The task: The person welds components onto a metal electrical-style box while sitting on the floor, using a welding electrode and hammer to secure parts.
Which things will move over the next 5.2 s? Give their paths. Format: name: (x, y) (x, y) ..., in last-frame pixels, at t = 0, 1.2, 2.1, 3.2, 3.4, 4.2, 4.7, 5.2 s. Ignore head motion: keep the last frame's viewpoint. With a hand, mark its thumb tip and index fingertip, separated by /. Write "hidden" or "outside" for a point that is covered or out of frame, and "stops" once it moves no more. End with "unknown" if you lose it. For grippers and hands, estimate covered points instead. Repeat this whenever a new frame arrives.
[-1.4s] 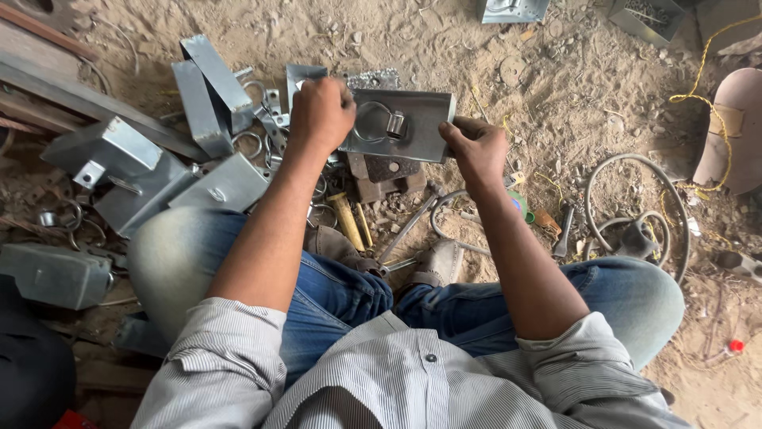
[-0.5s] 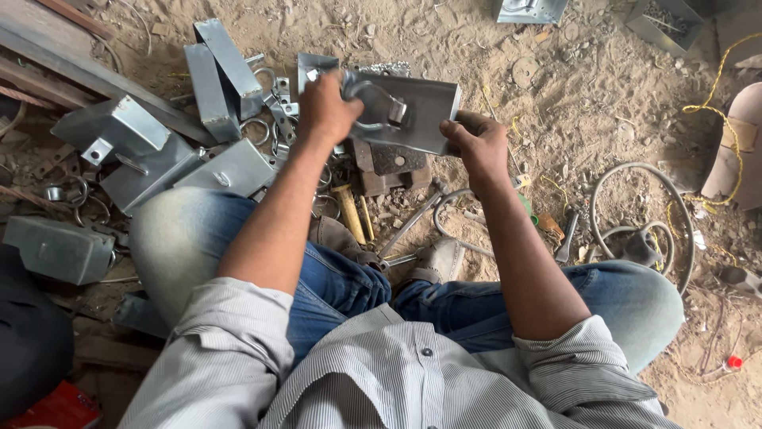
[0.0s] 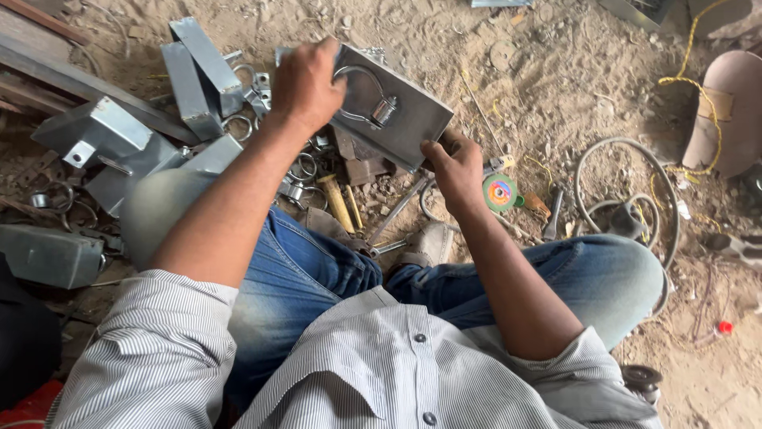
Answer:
galvanized metal box with ring clamp: (386, 107) (388, 104) (401, 92) (405, 97) (408, 99) (407, 99) (405, 96) (402, 92)
steel-handled hammer: (401, 206) (401, 206) (404, 201) (450, 181) (517, 177) (512, 147) stops
left hand: (346, 77)/(333, 60) (348, 83)/(335, 53) (390, 87)/(390, 82) (411, 96)/(399, 91) (413, 94)/(404, 88) (410, 94)/(404, 86) (407, 99)/(401, 85) (405, 99)/(397, 87)
right hand: (426, 145)/(423, 136) (432, 114)/(431, 105) (421, 181)/(419, 179) (451, 181)/(450, 178) (524, 163)/(509, 163) (501, 168)/(510, 150) (473, 154)/(477, 150) (479, 152)/(480, 137)

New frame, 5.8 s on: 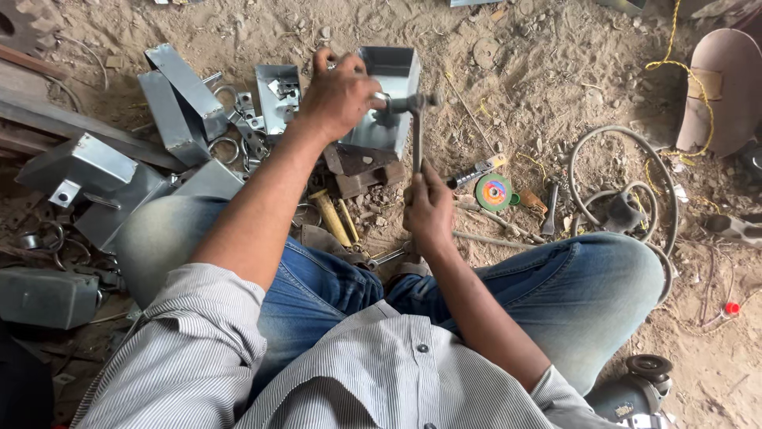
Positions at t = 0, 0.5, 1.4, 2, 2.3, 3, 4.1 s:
galvanized metal box with ring clamp: (382, 101) (380, 100) (377, 100) (396, 105) (397, 105) (362, 88) (331, 97)
steel-handled hammer: (418, 153) (427, 143) (446, 149) (441, 157) (444, 155) (458, 144) (400, 209)
left hand: (384, 104)/(378, 97) (382, 99)/(374, 87) (369, 102)/(364, 96) (368, 153)/(368, 161) (373, 145)/(370, 155) (313, 45)/(333, 84) (258, 59)/(281, 81)
right hand: (422, 176)/(421, 150) (419, 172)/(421, 151) (432, 164)/(457, 143) (431, 160)/(431, 152) (432, 160)/(432, 150) (448, 155)/(459, 132) (372, 226)/(410, 210)

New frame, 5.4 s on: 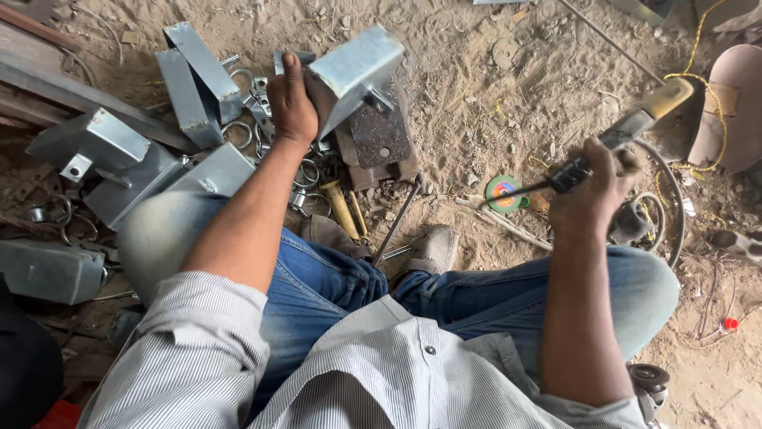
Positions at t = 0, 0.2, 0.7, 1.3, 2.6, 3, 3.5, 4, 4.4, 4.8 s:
welding electrode holder with rod: (617, 137) (605, 198) (521, 265) (494, 292) (490, 291) (490, 288) (492, 285) (496, 282) (488, 282) (496, 287)
left hand: (288, 61)/(300, 95) (285, 64)/(296, 97) (286, 66)/(300, 61) (301, 70)/(309, 99) (297, 72)/(311, 105) (299, 74)/(310, 104) (303, 75)/(310, 104) (304, 83)/(307, 91) (308, 88)/(309, 101) (305, 82)/(310, 102)
right hand: (598, 143)/(605, 145) (600, 190)/(592, 186) (480, 279)/(513, 254) (450, 313)/(480, 287) (445, 313)/(469, 290) (446, 312)/(470, 288) (447, 308)/(472, 286) (451, 305)/(476, 288) (445, 306)/(471, 288) (453, 306)/(476, 288)

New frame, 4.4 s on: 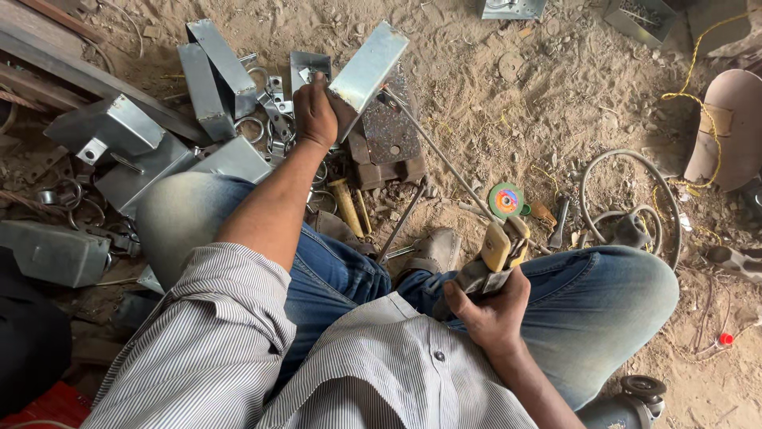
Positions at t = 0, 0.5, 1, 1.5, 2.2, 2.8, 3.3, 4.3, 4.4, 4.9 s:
galvanized metal box with ring clamp: (367, 76) (367, 74) (370, 73) (366, 75) (366, 74) (365, 73) (364, 71) (364, 72) (357, 65) (334, 65)
left hand: (322, 80)/(321, 94) (320, 73)/(322, 94) (328, 95)/(323, 71) (317, 74)/(320, 98) (320, 88)/(317, 66) (316, 69)/(320, 96) (323, 76)/(324, 74) (308, 21)/(321, 31) (305, 14)/(325, 51) (272, 26)/(289, 39)
right hand: (450, 285)/(475, 270) (458, 286)/(479, 271) (446, 284)/(465, 280) (457, 284)/(480, 271) (445, 283)/(467, 277) (449, 287)/(468, 278) (443, 281)/(462, 276) (459, 268)/(485, 258) (462, 267)/(488, 255) (455, 279)/(478, 256)

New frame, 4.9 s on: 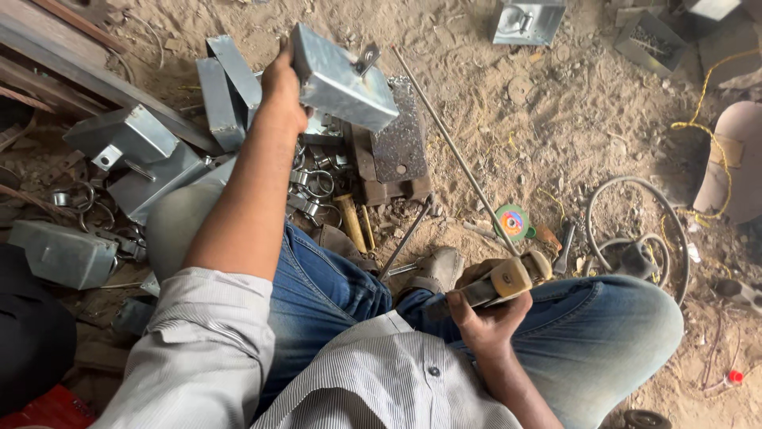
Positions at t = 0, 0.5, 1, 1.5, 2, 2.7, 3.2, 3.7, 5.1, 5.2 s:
welding electrode holder with rod: (500, 284) (492, 279) (475, 265) (463, 259) (471, 263) (469, 263) (479, 271) (469, 263) (464, 272) (483, 266)
left hand: (285, 42)/(301, 54) (276, 41)/(308, 47) (273, 48)/(301, 61) (271, 50)/(298, 63) (272, 50)/(296, 65) (280, 50)/(299, 68) (273, 60)/(294, 75) (274, 52)/(299, 64) (280, 55)/(301, 70) (273, 54)/(297, 72)
right hand: (455, 294)/(479, 272) (450, 294)/(473, 273) (431, 280)/(452, 264) (427, 276)/(447, 260) (431, 280)/(450, 263) (427, 280)/(447, 266) (436, 279)/(456, 263) (428, 281)/(449, 264) (430, 279)/(449, 262) (442, 278)/(463, 258)

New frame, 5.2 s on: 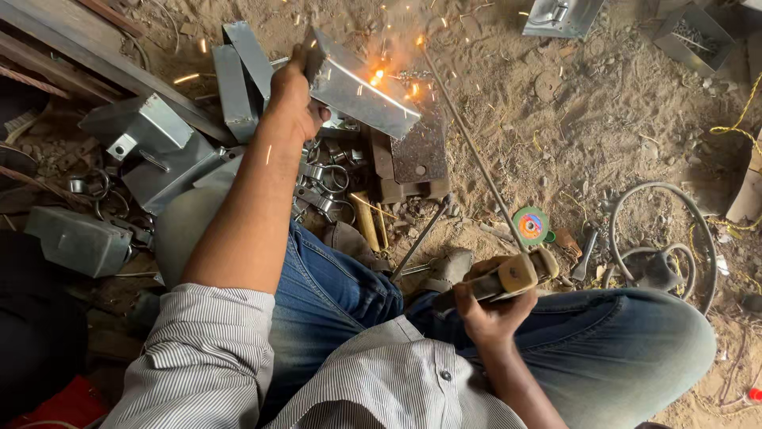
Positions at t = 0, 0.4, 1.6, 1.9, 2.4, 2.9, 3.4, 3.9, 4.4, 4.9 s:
galvanized metal box with ring clamp: (362, 87) (368, 83) (389, 94) stops
welding electrode holder with rod: (504, 278) (514, 282) (528, 286) (520, 262) (522, 259) (523, 260) (525, 258) (521, 255) (531, 264) (526, 264)
left hand: (297, 46)/(320, 65) (317, 39)/(336, 56) (338, 73)/(353, 89) (339, 75)/(356, 96) (340, 75)/(360, 97) (337, 77)/(362, 96) (339, 75)/(360, 86) (339, 75)/(356, 91) (336, 77)/(354, 97) (336, 74)/(359, 90)
right hand: (460, 287)/(483, 267) (474, 289)/(496, 271) (489, 296)/(508, 278) (476, 279)/(494, 268) (476, 277)/(495, 263) (478, 275)/(499, 262) (481, 275)/(501, 258) (476, 272)/(495, 265) (489, 275)/(510, 259) (486, 270)/(505, 261)

